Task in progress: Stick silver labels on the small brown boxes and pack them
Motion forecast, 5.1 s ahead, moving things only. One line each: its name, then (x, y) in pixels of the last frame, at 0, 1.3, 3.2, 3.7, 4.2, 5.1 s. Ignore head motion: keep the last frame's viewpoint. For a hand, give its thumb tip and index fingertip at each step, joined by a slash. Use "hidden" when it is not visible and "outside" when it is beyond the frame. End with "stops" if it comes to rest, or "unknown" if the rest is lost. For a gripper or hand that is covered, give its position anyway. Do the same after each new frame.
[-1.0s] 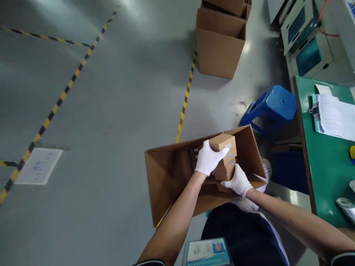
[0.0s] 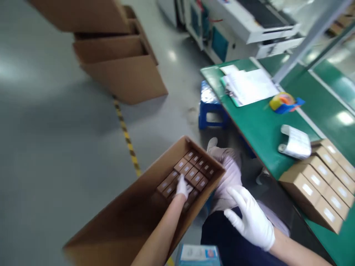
stack of small labeled brown boxes: (338, 164) outside hidden hidden hidden (179, 185)
stack of small labeled brown boxes: (316, 194) (316, 194) (316, 194) (323, 177) (342, 212) outside
right hand: (231, 211)/(231, 188) outside (289, 209)/(307, 194) (290, 200)/(313, 185) (351, 247)/outside (346, 231)/outside

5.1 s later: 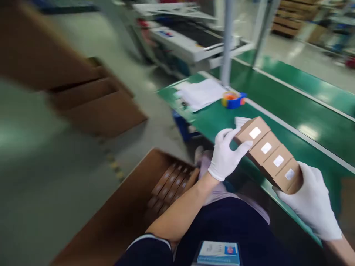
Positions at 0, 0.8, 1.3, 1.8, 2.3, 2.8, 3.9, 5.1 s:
stack of small labeled brown boxes: (270, 154) (138, 222) (153, 218) (164, 216) (163, 217) (164, 215) (161, 215) (161, 219)
left hand: (247, 143)/(239, 133) (115, 204)/(103, 217) unknown
right hand: (274, 185)/(287, 166) (142, 239)/(152, 221) unknown

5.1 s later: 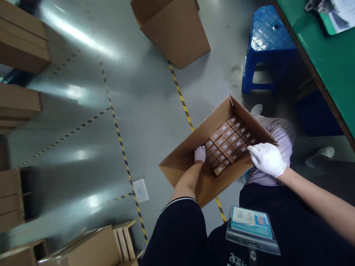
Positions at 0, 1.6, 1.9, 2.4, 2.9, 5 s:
left hand: (207, 151)/(204, 148) (211, 150)/(210, 152) (210, 152)/(208, 152) (206, 152)/(201, 149) (221, 162)/(218, 161) outside
right hand: (252, 153)/(249, 150) (252, 152)/(250, 149) (252, 152)/(249, 148) (252, 152)/(250, 149) (252, 151)/(250, 149) outside

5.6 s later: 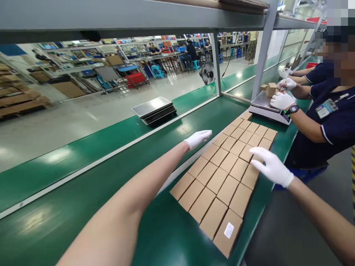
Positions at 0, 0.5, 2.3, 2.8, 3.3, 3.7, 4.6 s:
batch of small brown boxes: (225, 174) (232, 173) outside stops
left hand: (214, 133)/(214, 131) (234, 120)/(235, 123) unknown
right hand: (252, 162)/(249, 152) (255, 137)/(256, 128) unknown

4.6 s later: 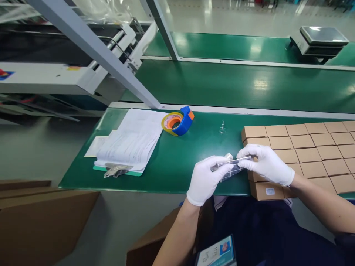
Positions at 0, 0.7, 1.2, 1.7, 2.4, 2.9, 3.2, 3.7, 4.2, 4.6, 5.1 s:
sheet of silver labels: (229, 168) (236, 164) (236, 163) (232, 164) (228, 156) (226, 155) (226, 156) (227, 157) stops
small silver label: hidden hidden hidden hidden (263, 131) (254, 132) stops
small silver label: hidden hidden hidden (233, 138) (263, 114) (254, 113) (256, 123) (260, 141) stops
small silver label: hidden hidden (242, 138) hidden hidden hidden hidden hidden (262, 129) (265, 154) (263, 157)
left hand: (230, 165)/(231, 163) (232, 157)/(230, 158) (235, 155)/(234, 157) (236, 158)/(238, 157) (225, 148)/(224, 148) (222, 145)/(221, 148) (221, 147)/(220, 148) (223, 149)/(221, 150) (221, 150)/(220, 149) (223, 153)/(221, 149) (223, 153)/(221, 150)
right hand: (239, 162)/(238, 163) (250, 152)/(246, 147) (250, 152)/(243, 141) (241, 155)/(239, 136) (267, 124)/(266, 112) (259, 127)/(255, 116) (260, 127)/(258, 112) (263, 138)/(259, 133) (262, 142)/(264, 132) (269, 152)/(270, 158) (266, 155)/(266, 160)

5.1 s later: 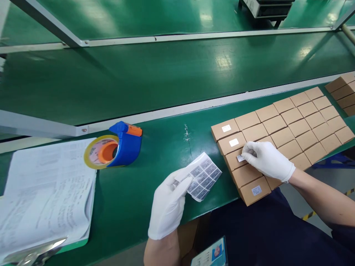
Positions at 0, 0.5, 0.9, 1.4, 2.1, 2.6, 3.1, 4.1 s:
sheet of silver labels: (202, 177) (206, 180) (211, 187) (209, 194) (211, 192) (212, 194) (214, 198) (205, 181)
small silver label: hidden hidden hidden hidden hidden hidden (220, 189) (250, 175)
small silver label: hidden hidden hidden hidden hidden (217, 177) (219, 180) (244, 157)
left hand: (191, 176)/(190, 168) (202, 181)/(197, 172) (200, 188)/(192, 170) (209, 196)/(210, 192) (206, 183)/(208, 182) (210, 183)/(215, 179) (219, 189)/(218, 180) (198, 184)/(194, 176)
right hand: (244, 154)/(245, 159) (251, 148)/(257, 149) (218, 185)/(212, 175) (217, 186)/(220, 188) (232, 176)/(226, 180) (226, 185)/(213, 182) (233, 187)/(222, 182) (257, 170)/(246, 156)

